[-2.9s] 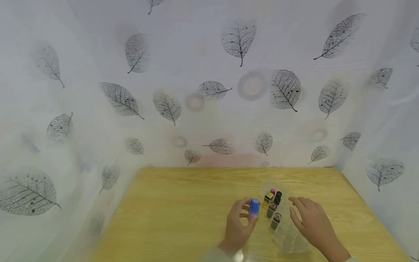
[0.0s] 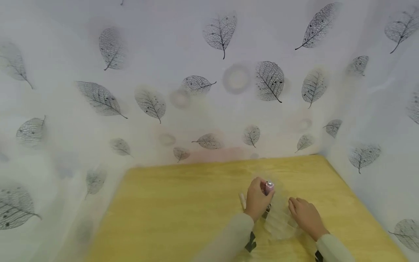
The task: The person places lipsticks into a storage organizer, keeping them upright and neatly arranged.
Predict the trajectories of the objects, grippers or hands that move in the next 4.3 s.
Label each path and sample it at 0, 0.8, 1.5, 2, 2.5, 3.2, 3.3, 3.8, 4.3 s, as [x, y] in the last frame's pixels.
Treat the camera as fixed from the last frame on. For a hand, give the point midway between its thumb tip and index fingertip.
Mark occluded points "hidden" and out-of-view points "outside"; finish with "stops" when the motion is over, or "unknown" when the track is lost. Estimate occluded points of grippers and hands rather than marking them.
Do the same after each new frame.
pink and blue lipstick: [268, 188] [270, 193] [270, 202] stops
silver and gold lipstick: [243, 201] [243, 201] [243, 201] [243, 201] [243, 201] [243, 201] [245, 201] [244, 195] [243, 188]
left hand: [272, 189] [273, 193] [273, 197] [257, 193] [236, 191] [243, 197] [244, 198] [244, 199] [246, 184]

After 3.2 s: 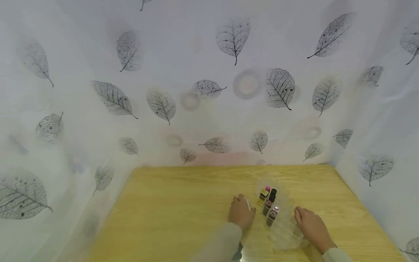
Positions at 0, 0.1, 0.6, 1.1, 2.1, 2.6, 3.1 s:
silver and gold lipstick: [249, 207] [250, 207] [250, 201] [250, 194] [266, 189] [283, 193] [283, 195]
left hand: [248, 203] [250, 203] [249, 205] [252, 190] [269, 184] [286, 190] [285, 193]

